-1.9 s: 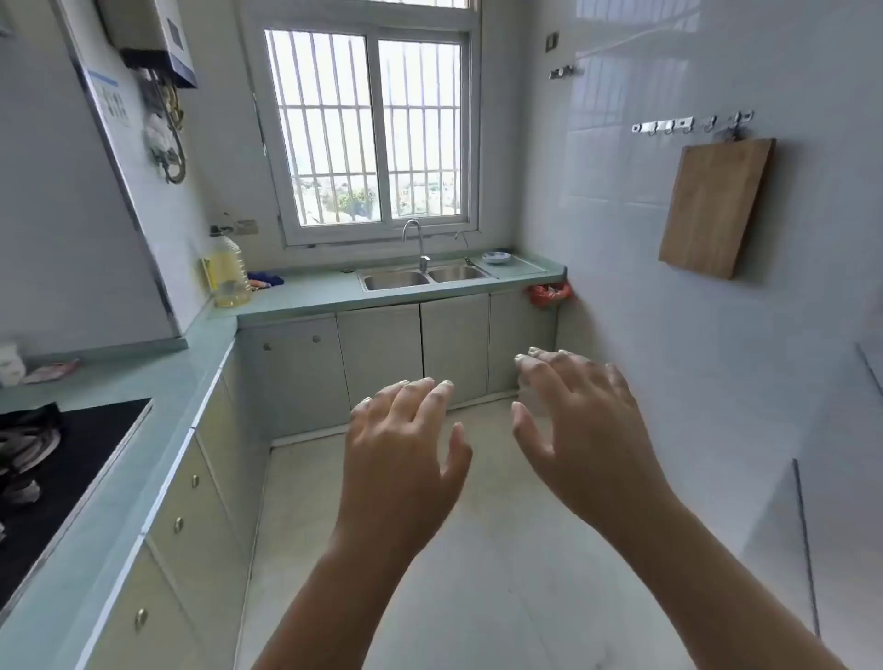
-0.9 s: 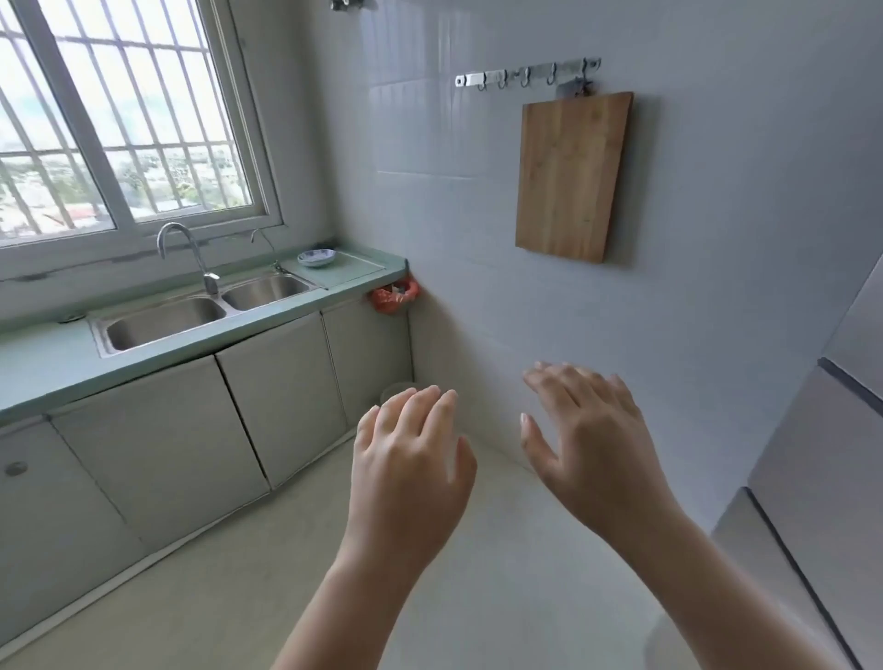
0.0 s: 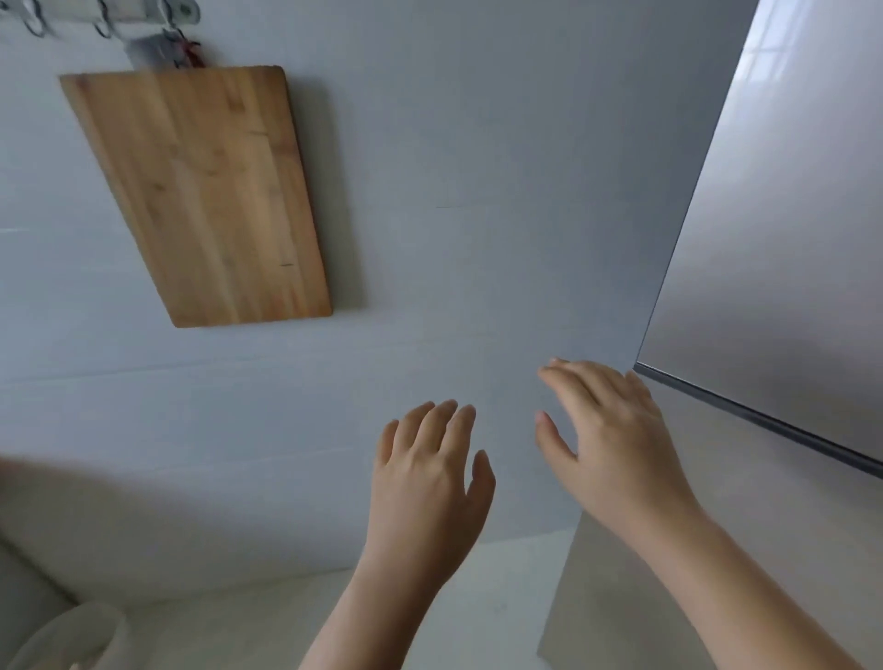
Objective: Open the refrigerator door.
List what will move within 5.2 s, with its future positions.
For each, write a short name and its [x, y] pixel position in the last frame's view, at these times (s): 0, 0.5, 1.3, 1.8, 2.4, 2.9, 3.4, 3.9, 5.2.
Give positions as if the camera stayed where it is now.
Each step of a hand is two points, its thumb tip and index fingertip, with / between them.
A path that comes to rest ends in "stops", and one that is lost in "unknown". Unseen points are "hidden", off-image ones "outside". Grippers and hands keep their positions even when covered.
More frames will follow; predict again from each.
upper refrigerator door: [786, 228] [786, 228] outside outside [812, 157] outside hidden hidden hidden
left hand: [475, 450]/[465, 418] [576, 290]/[572, 274] [607, 234]/[621, 226] [602, 239]/[618, 232] [635, 292]/[673, 283] [744, 394]/[827, 377] outside unknown
right hand: [546, 407]/[548, 378] [617, 274]/[626, 259] [673, 201]/[703, 204] [649, 214]/[699, 210] [686, 248]/[698, 266] [827, 399]/[853, 370] unknown

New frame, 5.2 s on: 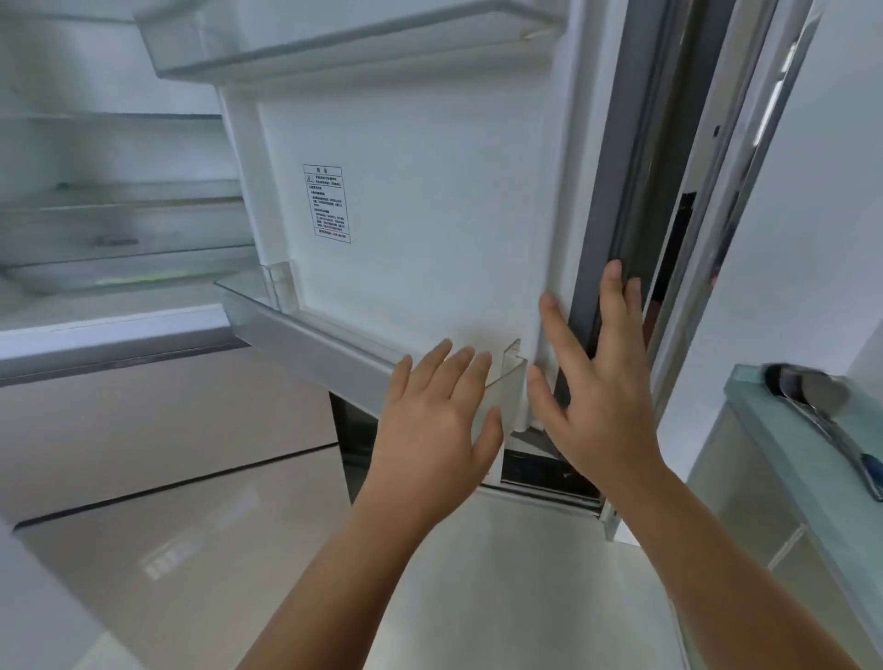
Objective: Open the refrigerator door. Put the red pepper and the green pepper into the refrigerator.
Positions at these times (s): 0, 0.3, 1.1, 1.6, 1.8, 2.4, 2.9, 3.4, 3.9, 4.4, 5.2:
upper refrigerator door: [441, 207] [466, 197] [416, 289] stops
left hand: [493, 403]/[479, 363] [523, 387]/[505, 353] [494, 563]/[480, 489] outside outside outside outside outside outside outside outside
right hand: [532, 351]/[552, 285] [558, 339]/[570, 279] [540, 532]/[560, 463] outside outside outside outside outside outside outside outside

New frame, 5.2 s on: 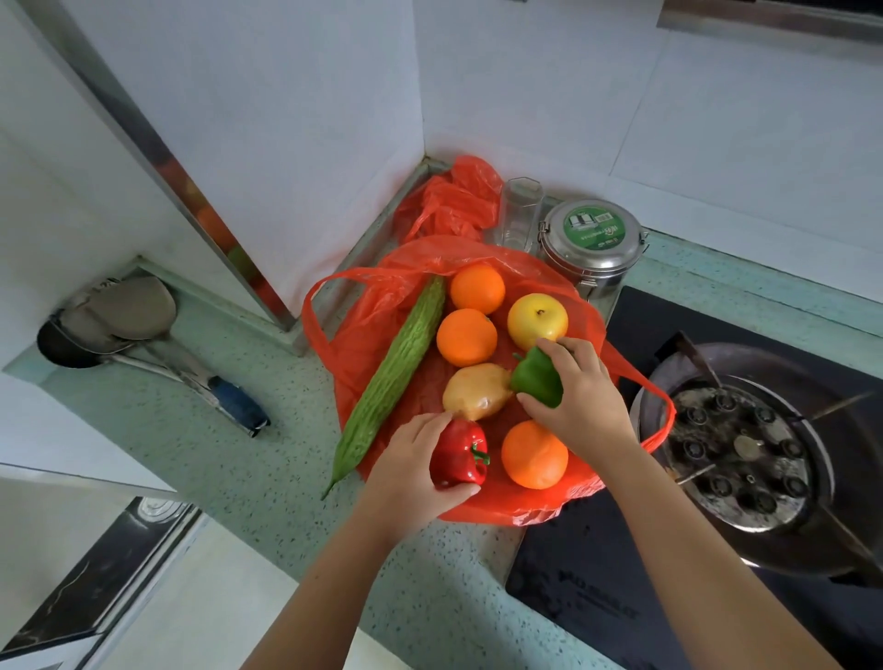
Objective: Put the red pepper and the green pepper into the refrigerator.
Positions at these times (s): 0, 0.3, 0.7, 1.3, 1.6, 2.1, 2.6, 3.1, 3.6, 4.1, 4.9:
red bell pepper: [458, 453] [440, 451] [375, 533] outside outside hidden hidden hidden hidden hidden hidden
green bell pepper: [539, 377] [527, 379] [465, 446] outside outside hidden hidden hidden hidden hidden hidden
left hand: [481, 487]/[454, 407] [470, 480]/[426, 400] [422, 568]/[349, 481] outside outside unknown
right hand: [520, 391]/[539, 332] [504, 396]/[528, 324] [442, 474]/[456, 383] outside outside unknown

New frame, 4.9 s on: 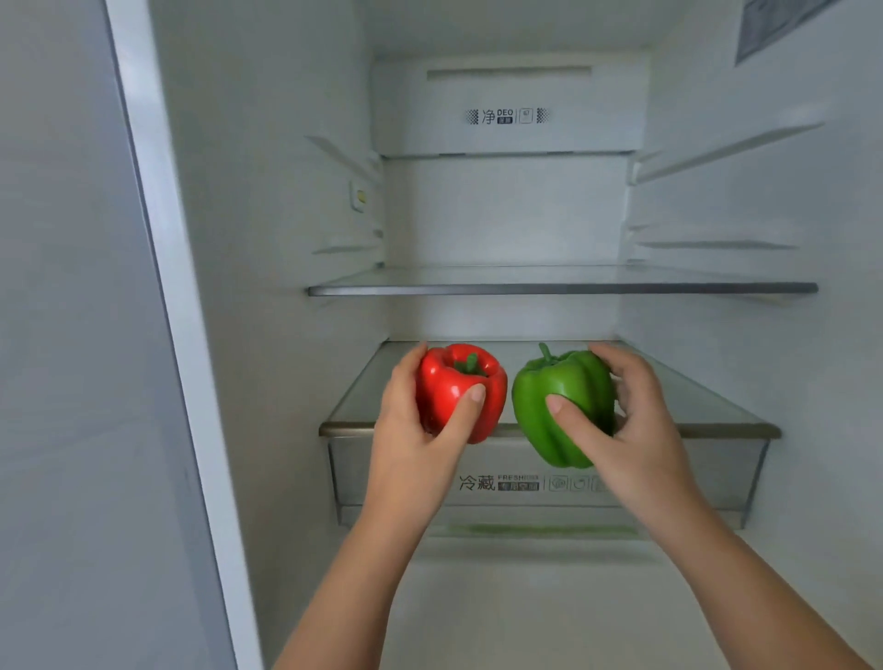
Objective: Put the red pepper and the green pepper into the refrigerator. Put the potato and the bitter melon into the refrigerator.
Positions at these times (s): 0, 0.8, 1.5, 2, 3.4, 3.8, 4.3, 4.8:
red bell pepper: [461, 391] [445, 369] [403, 352] [403, 351] [392, 403] hidden hidden hidden
green bell pepper: [563, 406] [523, 356] [465, 342] [465, 343] [460, 395] hidden hidden hidden
left hand: [483, 386]/[436, 336] [463, 385]/[416, 324] [410, 357]/[373, 309] [413, 360]/[370, 310] outside unknown
right hand: [540, 401]/[584, 344] [507, 380]/[534, 329] [455, 353]/[464, 304] [455, 351]/[481, 299] outside unknown

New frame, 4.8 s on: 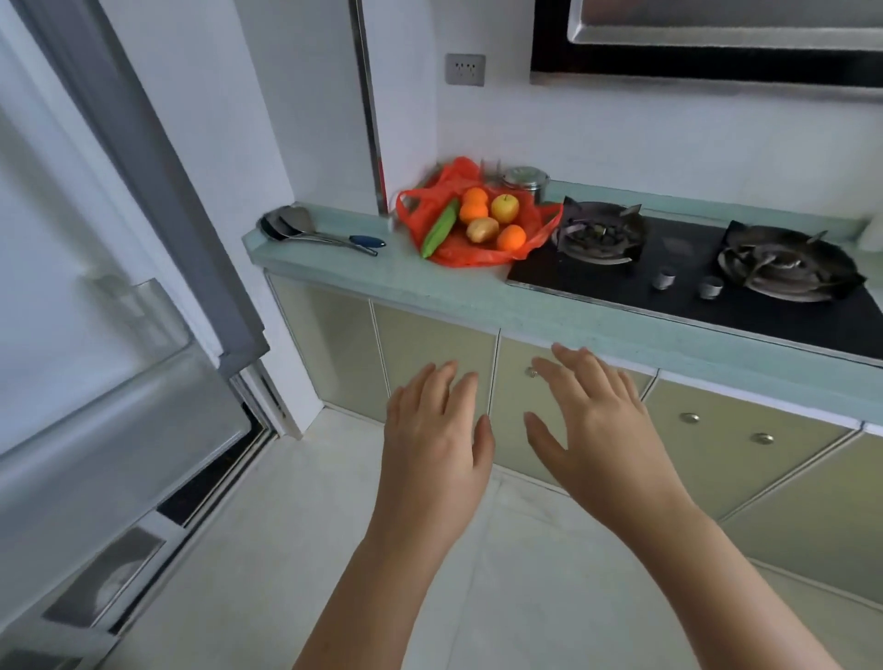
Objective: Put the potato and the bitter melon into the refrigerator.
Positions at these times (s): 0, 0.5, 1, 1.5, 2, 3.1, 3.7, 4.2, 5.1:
potato: [483, 229] [483, 229] [483, 229] [483, 229] [483, 229] [481, 230] [422, 219] [408, 226] [372, 242]
left hand: [478, 411]/[466, 380] [520, 297]/[520, 277] [525, 224]/[520, 215] [490, 197]/[488, 194] [495, 228]/[494, 215] [491, 236]/[483, 218] [433, 216]/[415, 206] [420, 220]/[401, 216] [391, 229]/[357, 229]
right hand: [527, 418]/[539, 369] [566, 280]/[577, 252] [552, 221]/[559, 200] [519, 192]/[527, 178] [520, 196]/[527, 186] [495, 208]/[501, 195] [444, 237]/[434, 221] [445, 239]/[424, 234] [431, 237]/[409, 232]

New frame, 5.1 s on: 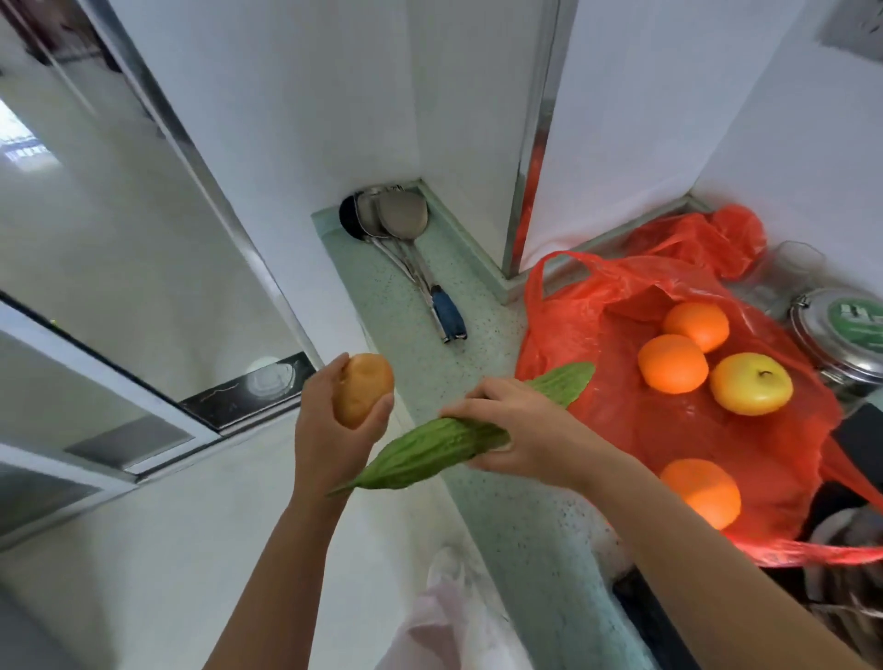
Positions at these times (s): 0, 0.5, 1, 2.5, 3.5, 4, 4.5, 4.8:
potato: [363, 390] outside hidden hidden hidden hidden hidden hidden
bitter melon: [469, 430] [310, 646] outside hidden hidden hidden hidden hidden
left hand: [396, 398]/[349, 353] outside unknown
right hand: [466, 457]/[438, 411] outside/[236, 604] outside unknown

